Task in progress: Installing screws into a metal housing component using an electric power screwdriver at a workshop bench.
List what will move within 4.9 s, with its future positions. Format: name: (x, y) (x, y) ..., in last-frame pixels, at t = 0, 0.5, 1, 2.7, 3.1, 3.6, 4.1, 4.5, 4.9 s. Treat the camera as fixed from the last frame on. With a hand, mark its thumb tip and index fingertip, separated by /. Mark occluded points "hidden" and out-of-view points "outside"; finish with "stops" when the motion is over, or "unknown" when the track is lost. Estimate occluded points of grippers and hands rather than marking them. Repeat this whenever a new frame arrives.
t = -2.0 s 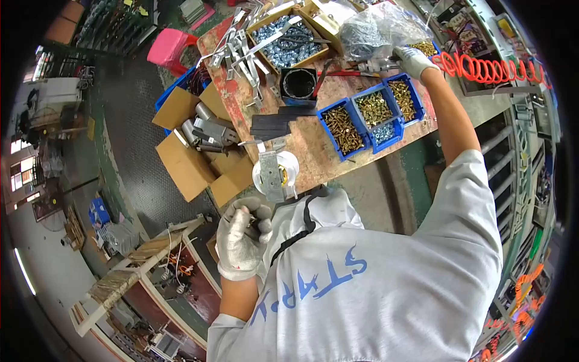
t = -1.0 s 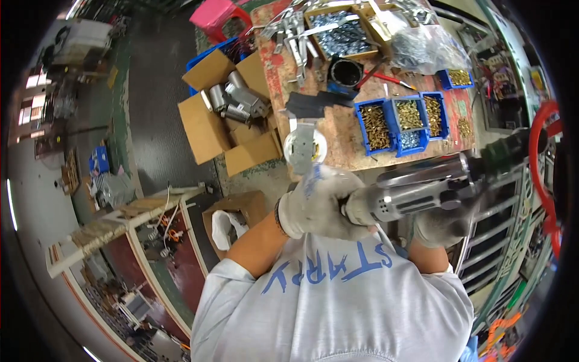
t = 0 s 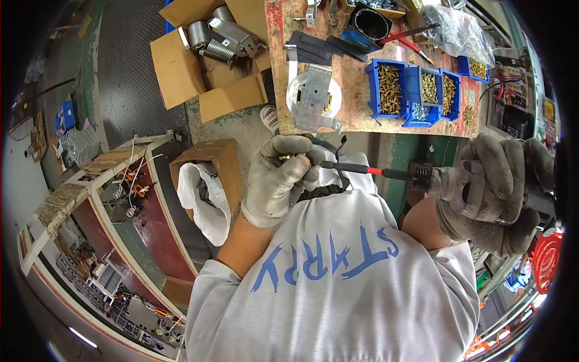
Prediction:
pneumatic screwdriver with red-banded bit: (470, 188) (460, 187) (453, 201) (362, 90) (345, 95) (457, 144) (460, 158) (462, 160) (458, 167)
metal coil assembly with bracket plate: (314, 97) (314, 97) (314, 97) (309, 97) (308, 97) (302, 96) (315, 98) stops
brass screw: (289, 157) (312, 178) (321, 182) (326, 95) (325, 93) (310, 92) (318, 93) stops
left hand: (304, 159)/(306, 141) (314, 187)/(320, 165) (305, 186)/(327, 167) (331, 135)/(306, 101) (331, 134)/(304, 100) (293, 134)/(287, 116) (319, 137)/(293, 123) (320, 141)/(296, 125) (302, 148)/(310, 142)
right hand: (520, 235)/(544, 184) (512, 219)/(532, 170) (494, 259)/(536, 216) (385, 103)/(389, 29) (369, 109)/(358, 10) (505, 192)/(524, 119) (493, 189)/(520, 136) (496, 186)/(527, 136) (508, 210)/(524, 148)

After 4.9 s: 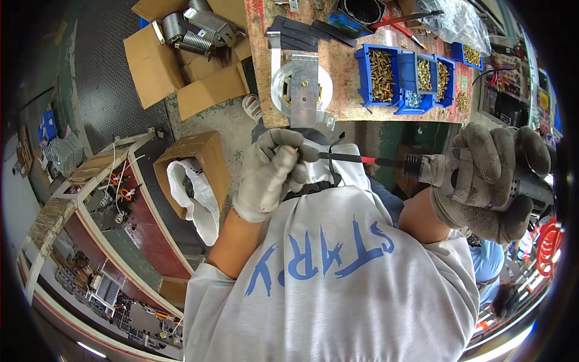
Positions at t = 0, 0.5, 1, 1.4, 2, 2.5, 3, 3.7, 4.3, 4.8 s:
pneumatic screwdriver with red-banded bit: (470, 177) (466, 179) (460, 183) (459, 156) (339, 121) (345, 120) (319, 145) (282, 147) (430, 161) (470, 176)
brass screw: (297, 150) (301, 169) (317, 170) (326, 125) (323, 99) (319, 96) (317, 96) (316, 97) (313, 97) (305, 99)
left hand: (291, 147)/(299, 139) (301, 175)/(304, 149) (307, 168)/(319, 152) (310, 147)/(283, 115) (321, 129)/(289, 98) (324, 128)/(295, 102) (324, 127)/(298, 102) (327, 127)/(299, 102) (324, 130)/(295, 109) (315, 128)/(286, 117)
right hand: (517, 228)/(540, 167) (514, 229)/(539, 165) (491, 248)/(533, 178) (508, 224)/(539, 160) (437, 185)/(418, 77) (418, 179)/(458, 84) (397, 198)/(414, 105) (364, 195)/(413, 107) (478, 213)/(527, 100) (490, 205)/(533, 153)

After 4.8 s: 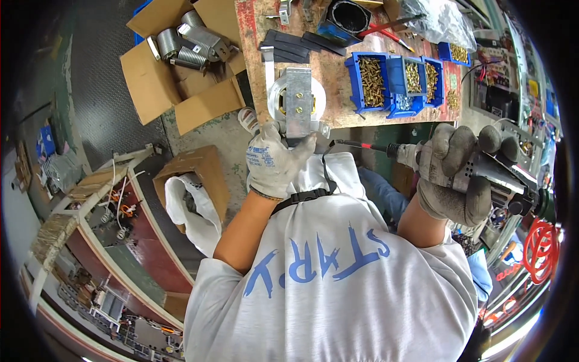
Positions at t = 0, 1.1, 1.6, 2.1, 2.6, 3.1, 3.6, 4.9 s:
pneumatic screwdriver with red-banded bit: (457, 167) (452, 120) (410, 39) (422, 45) stops
brass screw: (299, 95) (281, 99) (281, 99) (281, 99) hidden hidden hidden hidden
brass screw: (299, 110) (281, 114) (281, 114) (281, 114) hidden hidden hidden hidden
flat black sleeve: (322, 43) (322, 43) (322, 43) (322, 43) hidden hidden hidden (349, 166)
left hand: (311, 138)/(282, 129) (282, 133)/(268, 130) (244, 129)/(247, 134) (231, 131)/(227, 117) (225, 136)/(227, 128) (207, 117)/(211, 109) (203, 125)/(208, 116) (336, 172)/(330, 176)
right hand: (481, 193)/(518, 138) (466, 106)/(457, 97) (414, 41)/(415, 37) (425, 44)/(432, 39) (310, 58)/(310, 52) (312, 49)/(312, 45) (306, 59)/(307, 43) (370, 222)/(377, 190)

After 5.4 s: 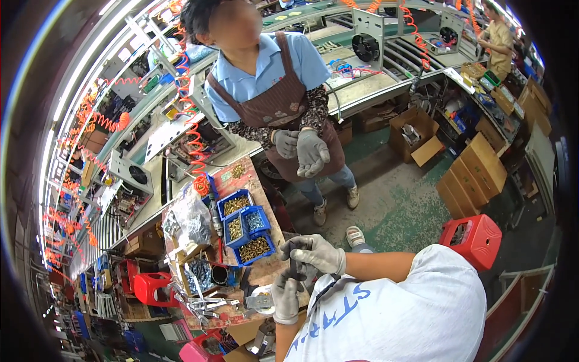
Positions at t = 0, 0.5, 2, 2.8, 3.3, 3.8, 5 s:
metal coil assembly with bracket plate: (262, 300) (262, 300) (262, 300) (262, 300) (262, 300) (279, 290) (281, 290)
flat black sleeve: (294, 264) (288, 281) (288, 283) (295, 286) (245, 301) (237, 298) (240, 304)
left hand: (292, 276)/(295, 271) (301, 285)/(298, 282) (304, 296)/(297, 286) (305, 299)/(302, 294) (264, 322)/(256, 319) (257, 307)/(249, 307) (254, 304)/(247, 301)
right hand: (292, 253)/(282, 248) (287, 277)/(278, 274) (287, 281)/(280, 276) (295, 291)/(288, 283) (247, 300)/(244, 290) (232, 305)/(236, 293) (240, 312)/(244, 303)

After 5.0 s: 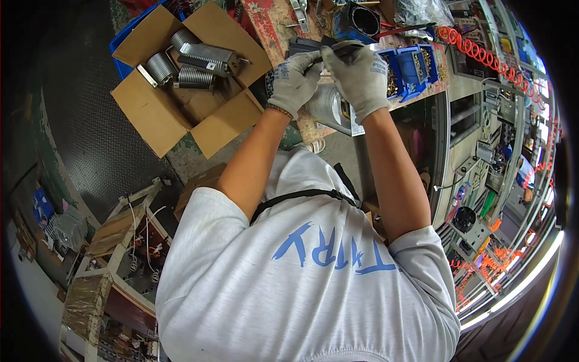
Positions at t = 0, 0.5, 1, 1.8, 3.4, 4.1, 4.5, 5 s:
metal coil assembly with bracket plate: (333, 108) (338, 109) (340, 107) (345, 106) (341, 109) (327, 103) stops
flat black sleeve: (333, 51) (312, 48) (322, 59) (337, 56) (317, 61) (318, 67) (323, 62) (318, 67)
left hand: (320, 67)/(322, 55) (324, 65)/(321, 58) (327, 67)/(325, 59) (339, 68)/(334, 54) (323, 71)/(324, 58) (322, 72)/(313, 64) (337, 60)/(323, 67) (328, 62)/(316, 70)
right hand: (323, 51)/(332, 58) (308, 46)/(312, 27) (331, 58)/(328, 53) (343, 58)/(342, 47) (318, 65)/(313, 58) (329, 99)/(356, 64) (328, 98)/(348, 64) unknown

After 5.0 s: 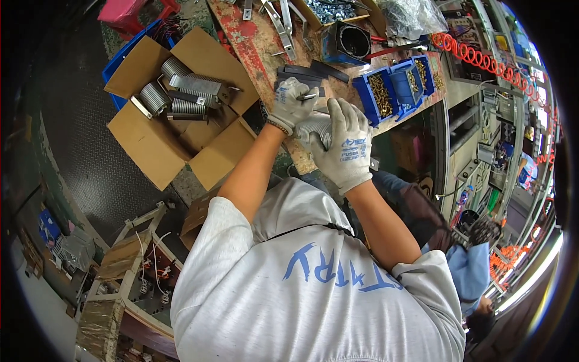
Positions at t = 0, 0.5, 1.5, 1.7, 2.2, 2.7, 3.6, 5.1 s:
metal coil assembly with bracket plate: (318, 130) (320, 131) (329, 132) (327, 126) (310, 155) (184, 157) (193, 147) (193, 131)
flat black sleeve: (308, 96) (310, 90) hidden hidden (257, 127) (152, 160) (165, 154) hidden
left hand: (317, 90)/(306, 99) (312, 92)/(304, 94) (307, 140)/(300, 135) (296, 130)/(300, 136) (270, 150)/(291, 146) (178, 154)/(186, 143) (182, 171)/(193, 165) (160, 161)/(163, 168)

